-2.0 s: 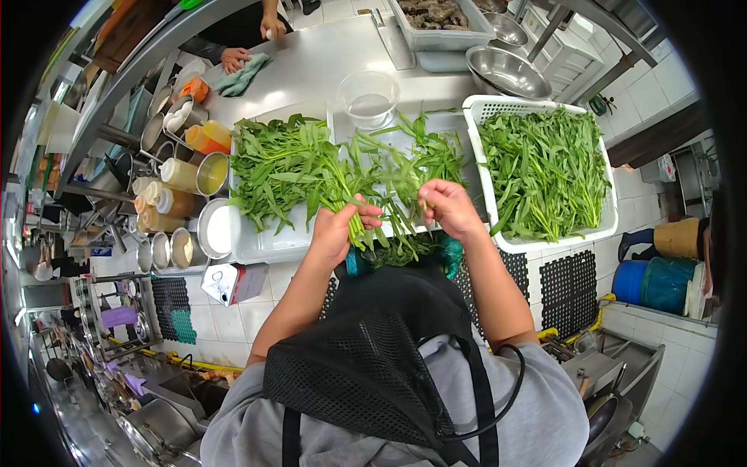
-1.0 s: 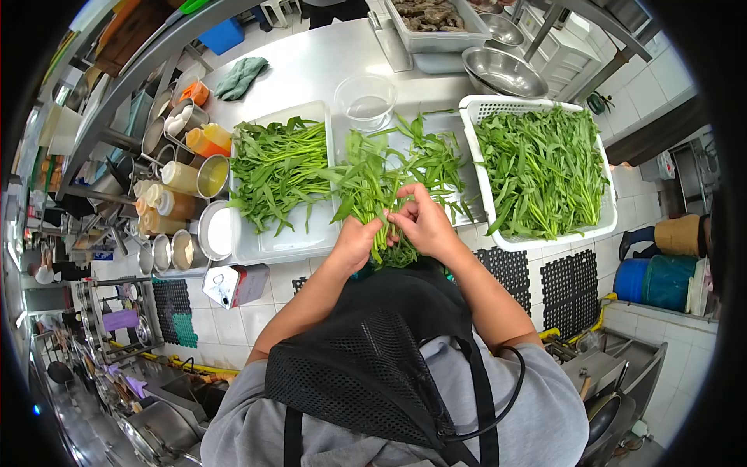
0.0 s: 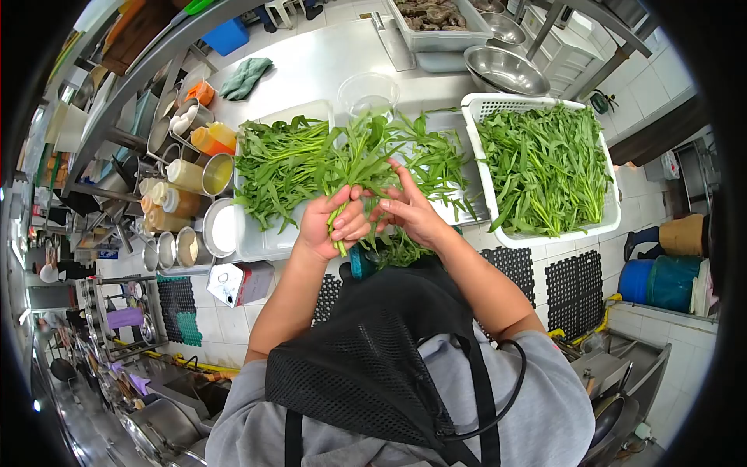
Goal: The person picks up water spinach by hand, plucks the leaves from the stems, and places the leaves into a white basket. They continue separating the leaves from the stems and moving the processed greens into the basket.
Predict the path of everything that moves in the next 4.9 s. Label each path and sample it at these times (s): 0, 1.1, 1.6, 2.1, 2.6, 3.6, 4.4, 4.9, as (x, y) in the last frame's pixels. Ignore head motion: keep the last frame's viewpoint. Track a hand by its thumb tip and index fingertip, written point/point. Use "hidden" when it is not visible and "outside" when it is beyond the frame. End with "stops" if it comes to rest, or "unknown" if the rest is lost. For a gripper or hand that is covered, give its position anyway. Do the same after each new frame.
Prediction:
bunch of trimmed water spinach: (356, 169) (314, 163) (308, 165) (377, 174) (316, 163) (300, 158) (299, 156) (343, 147)
left hand: (344, 183)/(354, 193) (328, 173)/(333, 190) (330, 181)/(339, 190) (392, 201)/(391, 209) (334, 180)/(341, 186) (319, 187)/(325, 186) (323, 179)/(330, 184) (371, 162)/(372, 154)
right hand: (383, 197)/(379, 173) (409, 227)/(420, 228) (403, 225)/(408, 220) (409, 202)/(405, 195) (417, 211)/(414, 206) (424, 160)/(430, 159) (438, 153)/(441, 151) (389, 184)/(394, 176)

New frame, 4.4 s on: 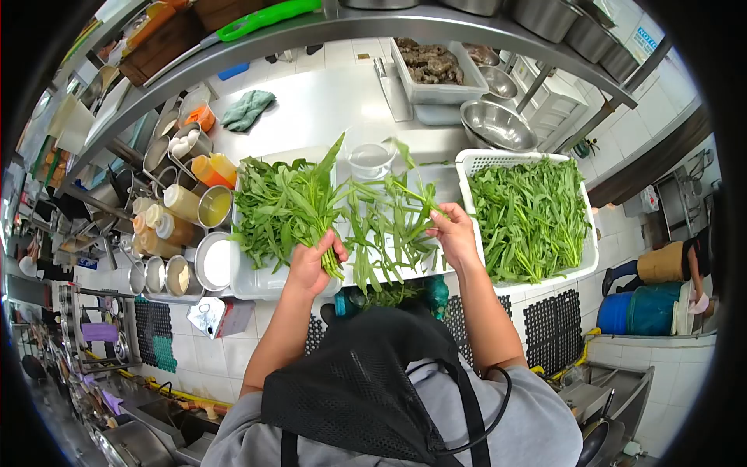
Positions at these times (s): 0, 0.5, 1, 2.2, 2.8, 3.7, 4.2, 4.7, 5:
bunch of trimmed water spinach: (308, 204) (352, 200) (331, 178) (193, 150) (208, 135) (269, 189) (281, 186) stops
left hand: (328, 228)/(334, 233) (374, 215)/(374, 207) (360, 194)/(372, 186) (225, 158)/(229, 184) (229, 141)/(240, 146) (287, 164)/(303, 160) (329, 184)/(332, 186) (309, 185)/(301, 165) (307, 188)/(298, 168)
right hand: (434, 208)/(437, 206) (389, 237)/(394, 229) (393, 237)/(394, 224) (423, 242)/(429, 230) (419, 249)/(426, 237) (428, 253)/(436, 242) unknown

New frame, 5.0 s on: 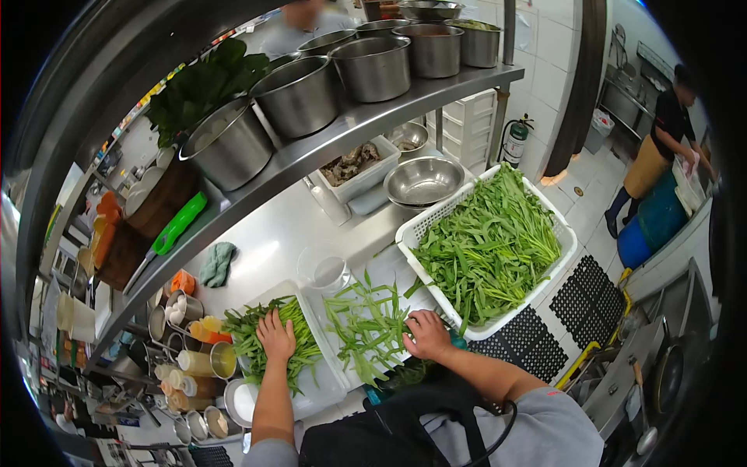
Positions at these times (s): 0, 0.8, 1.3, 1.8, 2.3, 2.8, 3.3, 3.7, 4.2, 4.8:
loose water spinach scraps: (368, 325) (368, 325) (376, 321) (378, 328) (371, 330) (375, 327) (368, 323) (374, 324) (389, 354) (392, 373)
left hand: (289, 321)/(274, 308) (333, 311)/(316, 293) (377, 337)/(359, 310) (364, 332)/(358, 326) (338, 302)/(327, 303) (364, 344)/(346, 328) (384, 362)/(358, 347) (381, 369)/(354, 351) (383, 363)/(348, 345) (392, 384)/(379, 363)
right hand: (407, 333)/(410, 321) (410, 333)/(413, 321) (411, 333)/(414, 320) (411, 333)/(413, 320) (405, 334)/(407, 321) (403, 325)/(405, 309) (377, 308)/(387, 283) (364, 266)/(377, 246) (363, 344)/(353, 325) (410, 373)/(397, 357)

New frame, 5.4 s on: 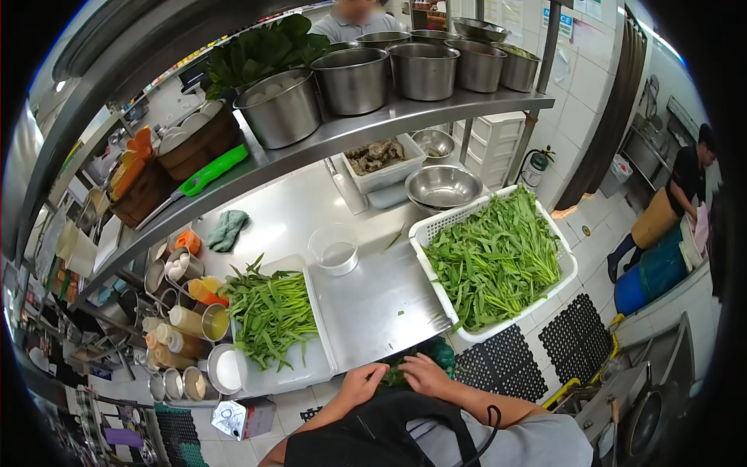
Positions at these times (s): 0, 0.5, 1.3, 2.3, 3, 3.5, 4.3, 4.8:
clear round plastic container: (334, 249) (334, 249) (334, 249) (334, 249) (334, 249) (334, 249) (337, 257) (339, 233)
large bundle of leafy water spinach: hidden hidden (521, 237) (519, 235) (518, 223) (529, 198) (510, 240) (505, 243)
left hand: (384, 370)/(386, 364) (341, 340)/(328, 324) (348, 344)/(333, 324) (345, 343)/(333, 328) (346, 344)/(331, 330) (345, 343)/(331, 330) (342, 274)/(333, 263) (343, 250)/(327, 228)
right hand: (405, 376)/(400, 364) (501, 257)/(516, 240) (524, 268)/(536, 230) (516, 258)/(524, 234) (529, 254)/(533, 223) (557, 221)/(565, 191) (505, 271)/(521, 235) (514, 272)/(525, 241)

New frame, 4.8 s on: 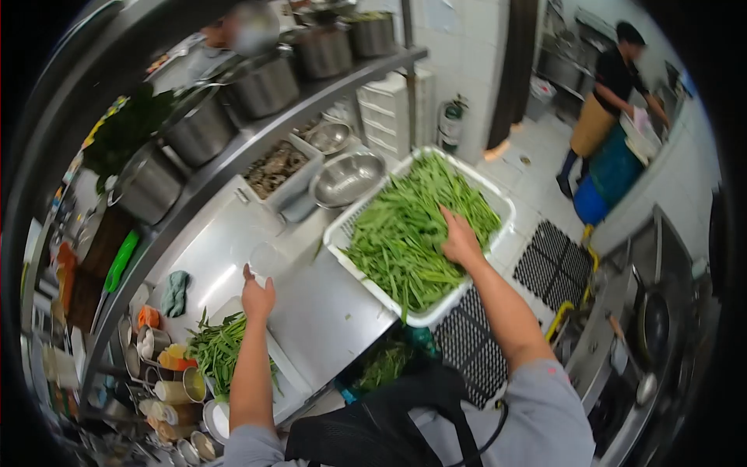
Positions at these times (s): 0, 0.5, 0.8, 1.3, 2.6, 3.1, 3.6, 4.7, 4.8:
large bundle of leafy water spinach: (430, 210) (456, 159) (475, 117) (460, 118) (314, 302) stops
few water spinach stalks: hidden hidden hidden hidden hidden (319, 342) (296, 323) (306, 346) (306, 344)
left hand: (269, 278)/(248, 263) (288, 340)/(279, 333) (293, 343)/(284, 337) (291, 345)/(282, 338) (300, 344)/(291, 340) (320, 348)/(311, 340) (320, 356)/(318, 353) (318, 348)/(325, 345) (317, 348)/(324, 345)
right hand: (444, 238)/(444, 204) (483, 167)/(482, 157) (506, 112)/(493, 118) (509, 123)/(490, 122) (343, 338)/(343, 332) (330, 357)/(335, 364) (323, 342)/(314, 335) (332, 356)/(330, 357) (331, 358)/(330, 359)

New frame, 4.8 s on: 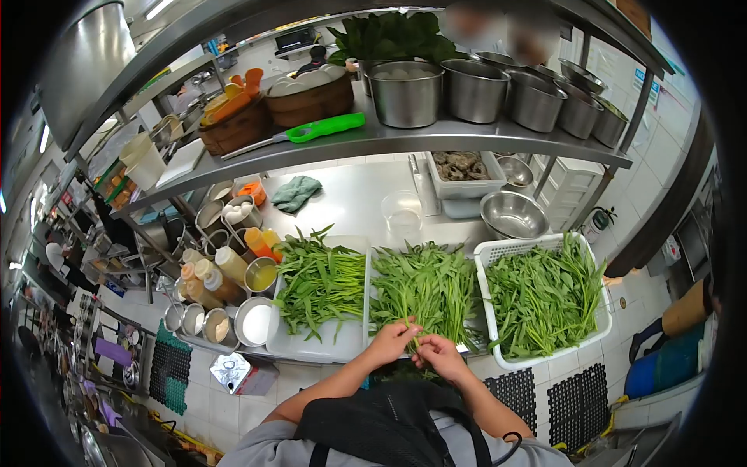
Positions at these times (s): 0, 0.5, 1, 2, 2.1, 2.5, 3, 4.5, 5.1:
few water spinach stalks: (409, 318) (400, 314) (403, 293) (400, 307) (399, 308) (376, 300) (357, 314) (416, 304) (411, 305)
left hand: (415, 327)/(419, 328) (408, 320)/(414, 327) (416, 306)/(421, 308) (409, 317)/(414, 318) (404, 318)/(411, 318) (377, 314)/(387, 312) (367, 323)/(363, 343) (419, 324)/(421, 332) (411, 311)/(420, 315)
right hand: (421, 342)/(418, 342) (418, 341)/(412, 343) (426, 320)/(419, 325) (430, 365)/(429, 365) (430, 373)/(429, 370) (423, 340)/(425, 340) (420, 310)/(429, 312) (422, 313)/(411, 318) (422, 332)/(418, 337)

